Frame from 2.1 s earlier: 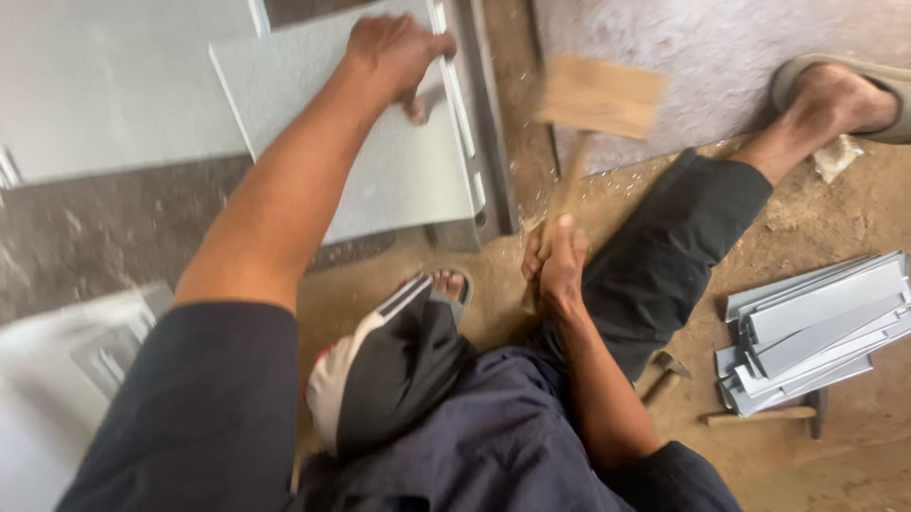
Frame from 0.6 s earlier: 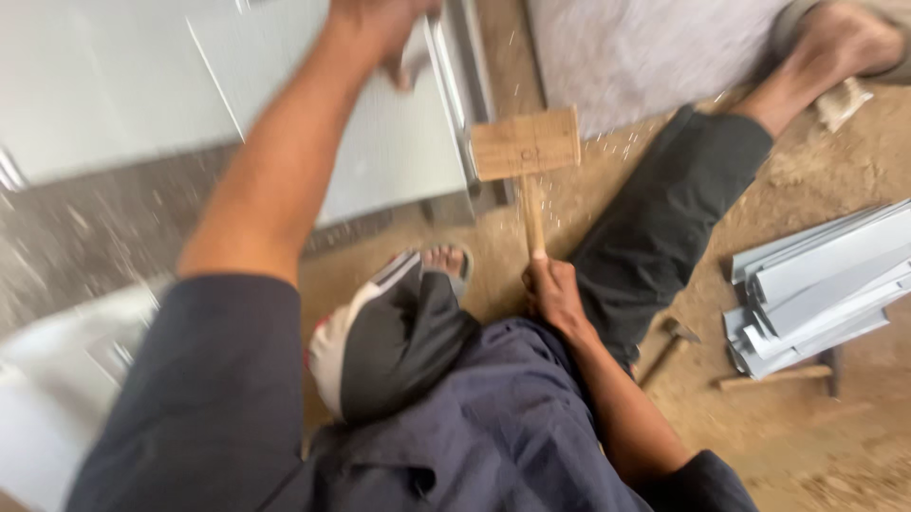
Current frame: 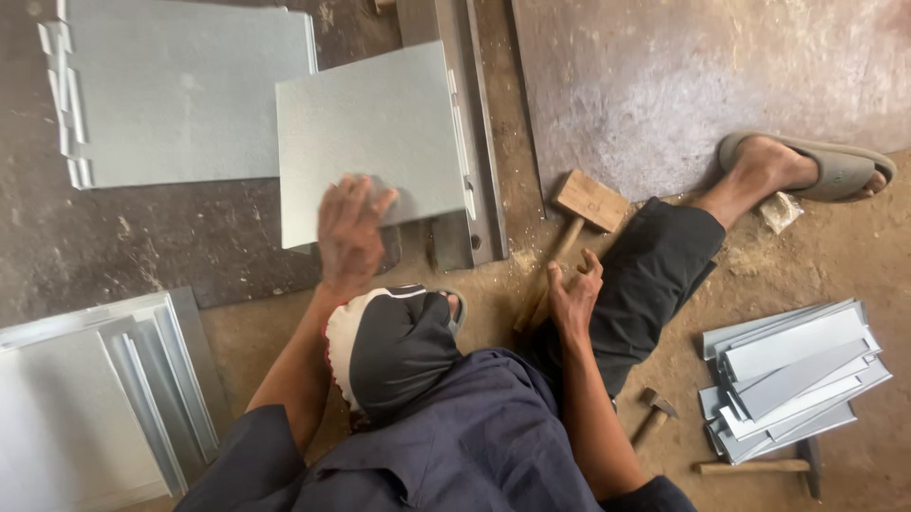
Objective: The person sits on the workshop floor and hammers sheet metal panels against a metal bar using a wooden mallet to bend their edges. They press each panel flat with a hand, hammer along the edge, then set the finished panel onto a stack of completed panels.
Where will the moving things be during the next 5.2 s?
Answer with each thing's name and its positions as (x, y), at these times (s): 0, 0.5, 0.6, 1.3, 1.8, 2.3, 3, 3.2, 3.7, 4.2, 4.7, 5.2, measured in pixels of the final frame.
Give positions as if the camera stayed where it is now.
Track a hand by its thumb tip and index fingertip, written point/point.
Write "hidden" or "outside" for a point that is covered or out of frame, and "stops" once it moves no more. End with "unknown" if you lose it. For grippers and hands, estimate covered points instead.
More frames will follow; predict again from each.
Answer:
silver sheet metal panel: (373, 142) (448, 116) (462, 142) (494, 206) (367, 126) (168, 186) (29, 417) (22, 420) (68, 400) stops
silver sheet metal panel: (188, 94) (188, 94) (188, 94) (188, 94) (188, 94) (188, 94) (188, 94) (188, 94) (188, 94) (197, 95) (379, 157) (387, 165)
left hand: (371, 201)/(388, 181) (396, 206)/(380, 169) (417, 236)/(403, 192) (422, 98)/(432, 111) (439, 194)/(425, 170) (251, 253)/(241, 247) (103, 416)/(97, 420) (111, 414)/(105, 414) (233, 239)/(225, 231) (333, 141)/(317, 93) (374, 275)/(377, 271) (351, 248)/(354, 252)
right hand: (548, 260)/(565, 269) (554, 201)/(535, 177) (573, 212)/(552, 193) (584, 266)/(569, 269) (475, 185)/(450, 178) (518, 250)/(509, 253) (539, 260)/(532, 265) (539, 263)/(533, 267) (543, 259)/(536, 267) (568, 315)/(557, 314) (477, 236)/(477, 228) (500, 214)/(492, 218)

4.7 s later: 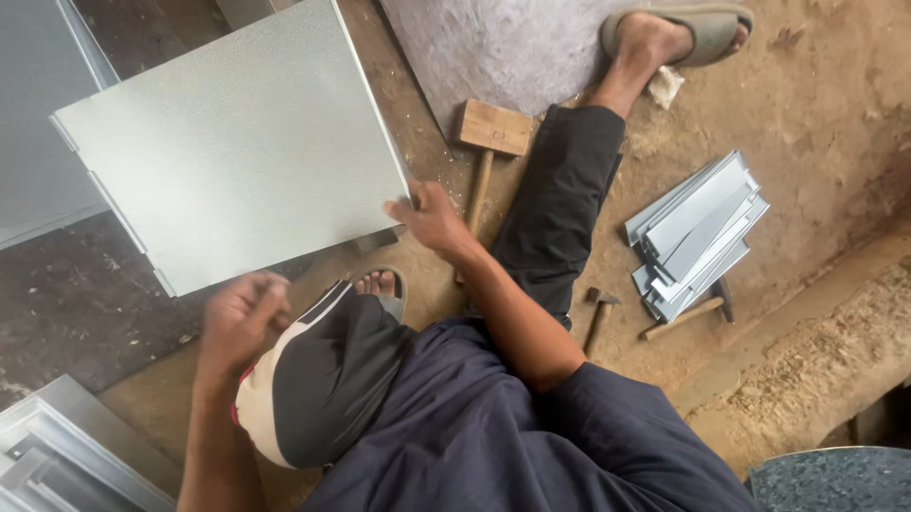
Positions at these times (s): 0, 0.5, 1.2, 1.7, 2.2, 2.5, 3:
silver sheet metal panel: (235, 145) (226, 160) (204, 149) (199, 148) (196, 143) (190, 140) (187, 111)
left hand: (287, 281)/(289, 275) (248, 256)/(254, 259) (308, 255)/(315, 250) (360, 104)/(283, 49) (361, 92)/(272, 42) (359, 92)/(270, 43) (316, 101)/(276, 55)
right hand: (386, 200)/(383, 190) (402, 169)/(395, 174) (389, 180)/(387, 184) (388, 176)/(389, 180) (389, 178)/(389, 183) (386, 165)/(403, 141) (323, 86)/(320, 49)

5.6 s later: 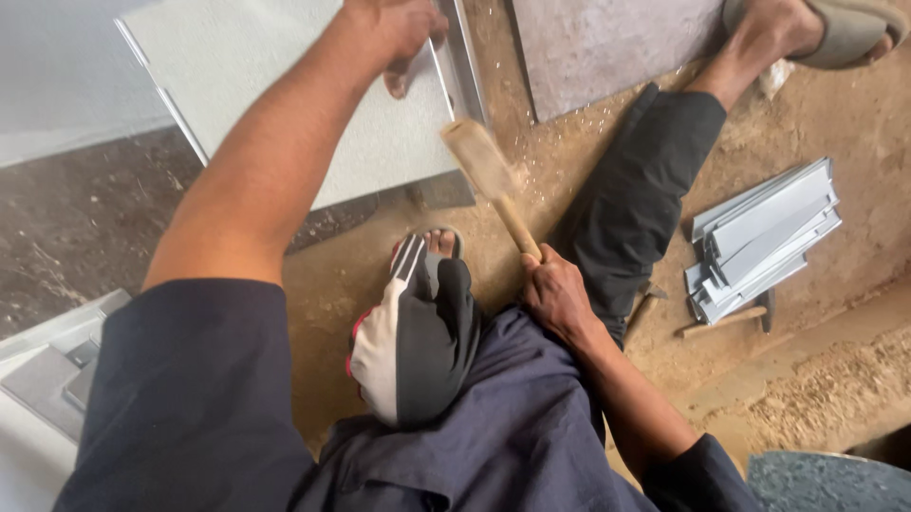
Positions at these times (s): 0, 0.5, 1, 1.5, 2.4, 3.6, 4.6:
wooden mallet: (491, 182) (528, 148) (525, 81) (527, 41) outside outside (475, 21)
silver sheet metal panel: hidden (292, 86) (302, 84) (303, 75) (301, 77) (311, 72) (311, 70)
right hand: (528, 263)/(528, 266) (527, 221)/(525, 227) (522, 204)/(522, 205) (515, 164)/(519, 181) (500, 89)/(503, 123) (512, 93)/(498, 131) (513, 119)/(500, 158)

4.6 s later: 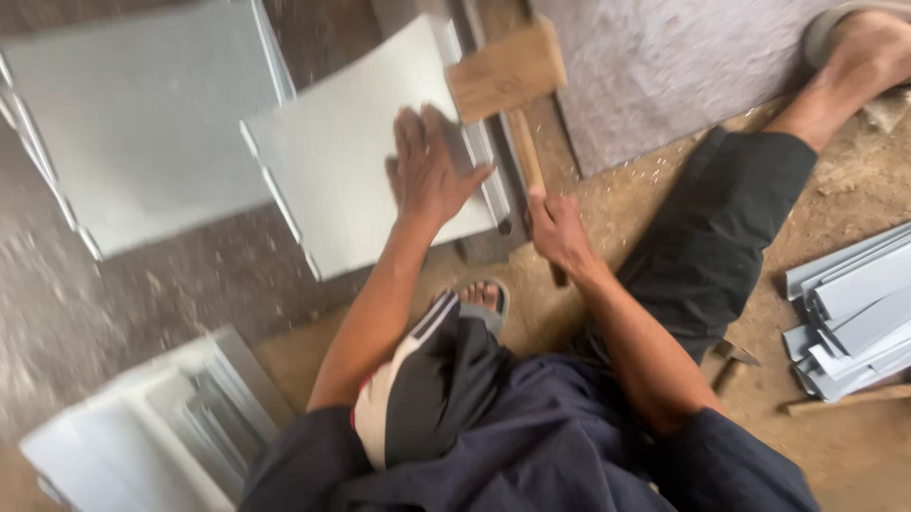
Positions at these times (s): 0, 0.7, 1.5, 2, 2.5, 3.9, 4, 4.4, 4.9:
wooden mallet: (510, 97) (608, 158) (579, 186) (616, 158) (612, 157) (605, 147) stops
silver sheet metal panel: (370, 154) (380, 160) (376, 166) (378, 174) (333, 158) (389, 161) (388, 151) (386, 159) (388, 161)
left hand: (486, 173)/(426, 107) (465, 196)/(443, 115) (473, 197)/(445, 117) (382, 130)/(364, 127) (226, 196)/(213, 180) (442, 277)/(448, 278) (450, 284)/(451, 281) (458, 154)/(433, 118) (502, 137)/(428, 80)
right hand: (554, 179)/(543, 215) (574, 253)/(564, 287) (579, 274)/(570, 310) (580, 234)/(590, 240) (574, 230)/(578, 220) (517, 212)/(513, 219) stops

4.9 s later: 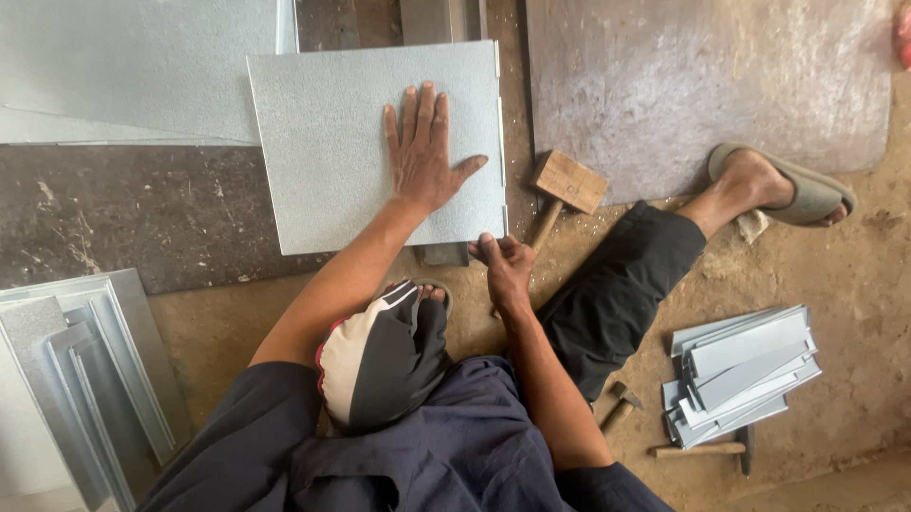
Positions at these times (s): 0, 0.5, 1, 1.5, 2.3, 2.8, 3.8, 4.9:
wooden mallet: (564, 196) (564, 196) (564, 196) (564, 196) (561, 199) (504, 196) (519, 274) (563, 206)
silver sheet metal panel: (380, 148) (384, 155) (376, 146) (379, 141) (370, 148) (359, 154) (371, 183) (360, 145)
left hand: (493, 157)/(440, 89) (488, 163)/(440, 101) (459, 147)/(439, 94) (438, 126)/(437, 90) (428, 187)/(481, 134) (423, 184)/(463, 144) (424, 202)/(461, 163) (449, 194)/(472, 151)
right hand: (485, 232)/(480, 239) (484, 237)/(479, 245) (461, 130)/(471, 100) (480, 135)/(478, 106) (525, 249)/(535, 258) (509, 302)/(507, 310) (520, 340)/(517, 341) (534, 297)/(519, 319)

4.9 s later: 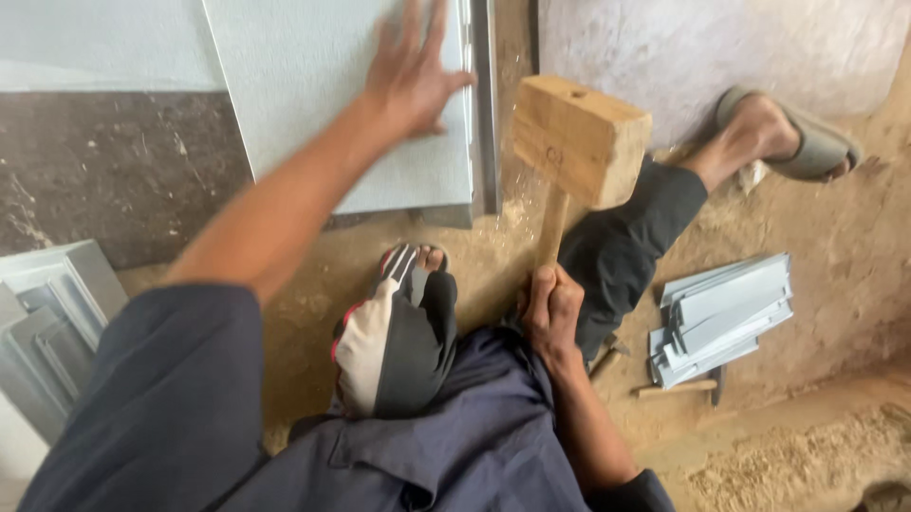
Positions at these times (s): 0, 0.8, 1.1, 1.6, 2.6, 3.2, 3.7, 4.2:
wooden mallet: (574, 159) (570, 124) (602, 102) (530, 38) outside (618, 59) (608, 19) (526, 12)
left hand: (446, 144)/(472, 93) (478, 193)/(466, 165) (478, 195)/(470, 162) (479, 151)/(470, 110) (480, 148)/(469, 107) (474, 151)/(462, 116) stops
right hand: (544, 261)/(526, 283) (518, 224)/(514, 238) (524, 200)/(518, 219) (520, 184)/(516, 202) (528, 133)/(514, 158) (535, 154)/(513, 178) (541, 132)/(520, 157) (522, 122)/(506, 153)

